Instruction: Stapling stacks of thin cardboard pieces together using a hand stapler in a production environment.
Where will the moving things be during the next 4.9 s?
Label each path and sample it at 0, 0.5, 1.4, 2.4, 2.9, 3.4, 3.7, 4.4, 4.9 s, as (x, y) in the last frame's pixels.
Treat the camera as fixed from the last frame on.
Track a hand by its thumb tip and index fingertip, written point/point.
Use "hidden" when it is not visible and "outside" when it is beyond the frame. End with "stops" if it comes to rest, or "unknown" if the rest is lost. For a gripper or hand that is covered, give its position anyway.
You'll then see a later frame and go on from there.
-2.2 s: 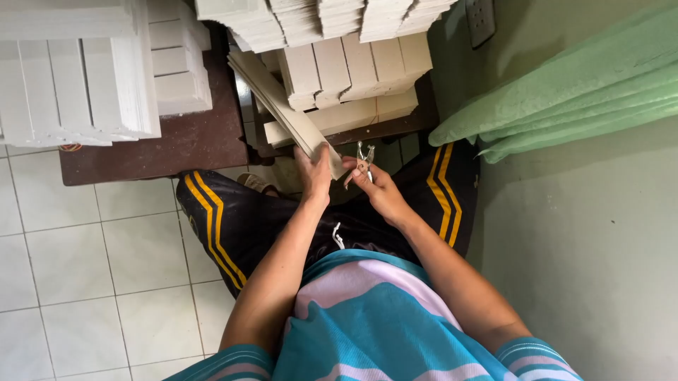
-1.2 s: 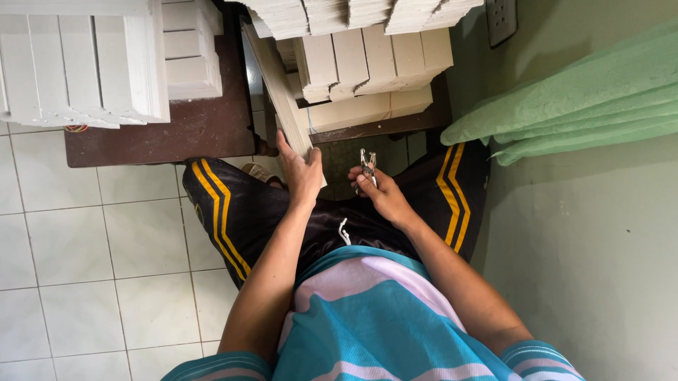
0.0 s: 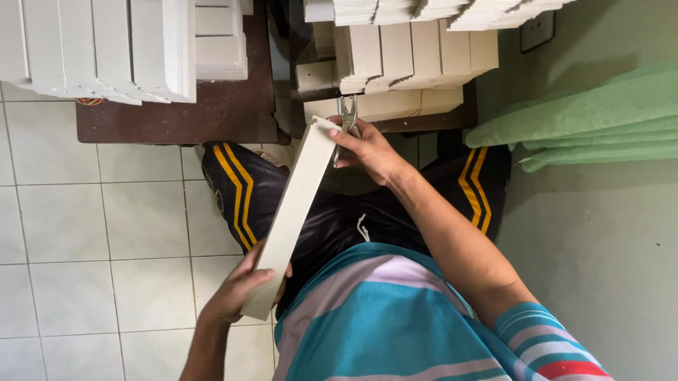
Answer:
metal hand punch: (346, 125) (320, 103) outside (404, 181) (417, 175) (419, 172) (415, 174) stops
bundle of cardboard strips: (293, 212) (210, 175) outside outside stops
bundle of cardboard strips: hidden hidden outside outside outside outside outside (331, 105) (342, 100)
left hand: (274, 271)/(281, 235) (141, 245)/(153, 213) outside outside outside unknown
right hand: (332, 134)/(329, 123) (296, 116)/(304, 108) outside (398, 181)/(388, 176) (412, 176)/(402, 170) (414, 174)/(404, 169) (409, 175)/(399, 170) stops

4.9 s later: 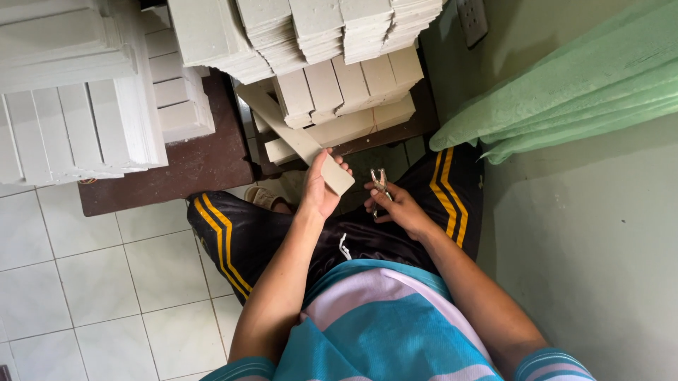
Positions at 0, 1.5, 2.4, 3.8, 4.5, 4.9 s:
metal hand punch: (379, 189) (369, 188) (356, 187) (354, 187) (360, 180) (366, 185)
left hand: (325, 151)/(332, 151) (324, 161)/(322, 159) stops
right hand: (371, 191)/(366, 187) (368, 200)/(373, 204) (355, 201)/(354, 198) (351, 197)/(360, 203) (362, 194)/(366, 191) (363, 195)/(372, 199)

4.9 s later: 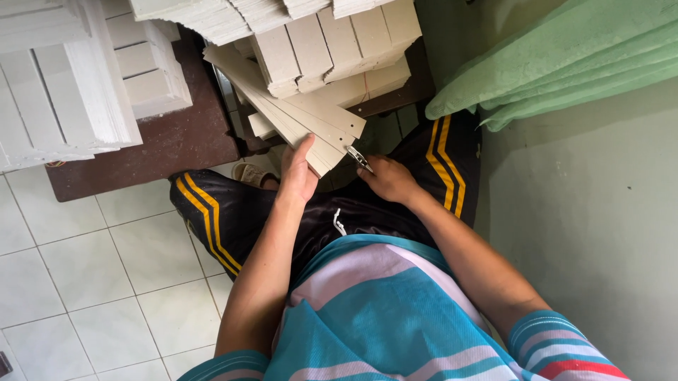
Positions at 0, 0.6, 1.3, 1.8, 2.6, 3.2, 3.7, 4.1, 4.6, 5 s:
metal hand punch: (359, 159) (347, 161) (351, 156) (358, 158) (346, 162) (352, 156) (354, 161) (356, 163) (344, 163) (347, 159)
right hand: (357, 170)/(365, 173) (342, 174)/(350, 176) (353, 169)/(357, 163) (356, 168)/(362, 167) (342, 177)/(346, 176) (352, 169)/(355, 169) (352, 172)/(361, 177) (354, 173)/(363, 179) (336, 178)/(343, 178) (347, 174)/(348, 171)

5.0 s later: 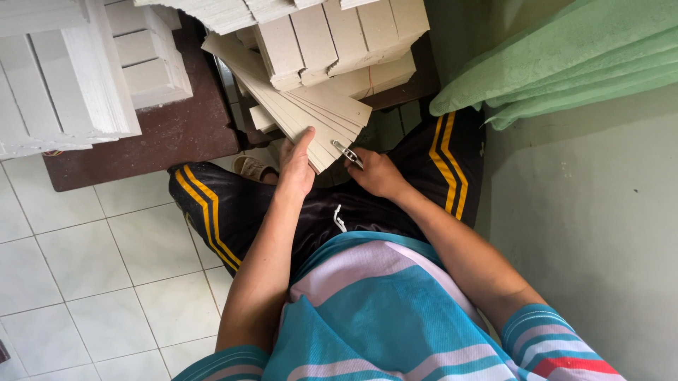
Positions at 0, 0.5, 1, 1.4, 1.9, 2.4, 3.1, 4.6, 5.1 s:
right hand: (349, 169)/(350, 167) (356, 165)/(362, 169) (348, 171)/(354, 178) (339, 175)/(343, 173) (351, 165)/(358, 155) (348, 172)/(358, 177) (335, 178)/(338, 174) (345, 173)/(355, 181) (337, 177)/(341, 174)

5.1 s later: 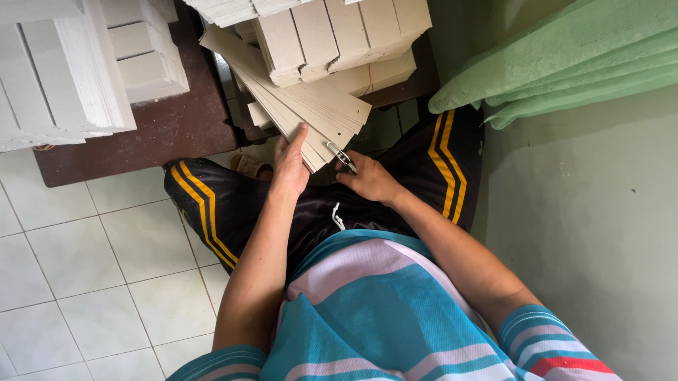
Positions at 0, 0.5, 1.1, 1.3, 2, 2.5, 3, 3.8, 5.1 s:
right hand: (336, 175)/(340, 172) (350, 165)/(358, 160) (352, 165)/(358, 168) (345, 166)/(353, 174) (342, 171)/(341, 169) (349, 165)/(354, 168) (339, 171)/(346, 179) (345, 164)/(354, 158) (335, 171)/(343, 175)

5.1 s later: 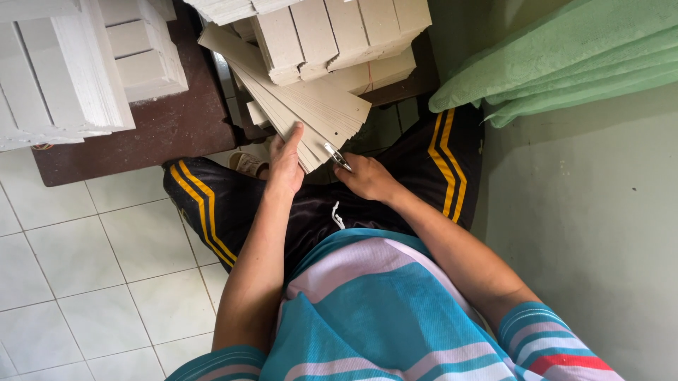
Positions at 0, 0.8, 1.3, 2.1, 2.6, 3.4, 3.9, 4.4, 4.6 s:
left hand: (301, 125)/(296, 124) (308, 128)/(298, 128) (308, 128)/(298, 128) (309, 126)/(301, 125) (294, 119)/(297, 114) (286, 122)/(294, 115) (293, 125)/(292, 125) stops
right hand: (335, 170)/(343, 174) (347, 167)/(351, 167) (334, 174)/(339, 182) (344, 165)/(352, 161) (348, 170)/(357, 174) (348, 167)/(356, 175) (346, 169)/(355, 175) (334, 169)/(345, 176) (333, 171)/(345, 176)

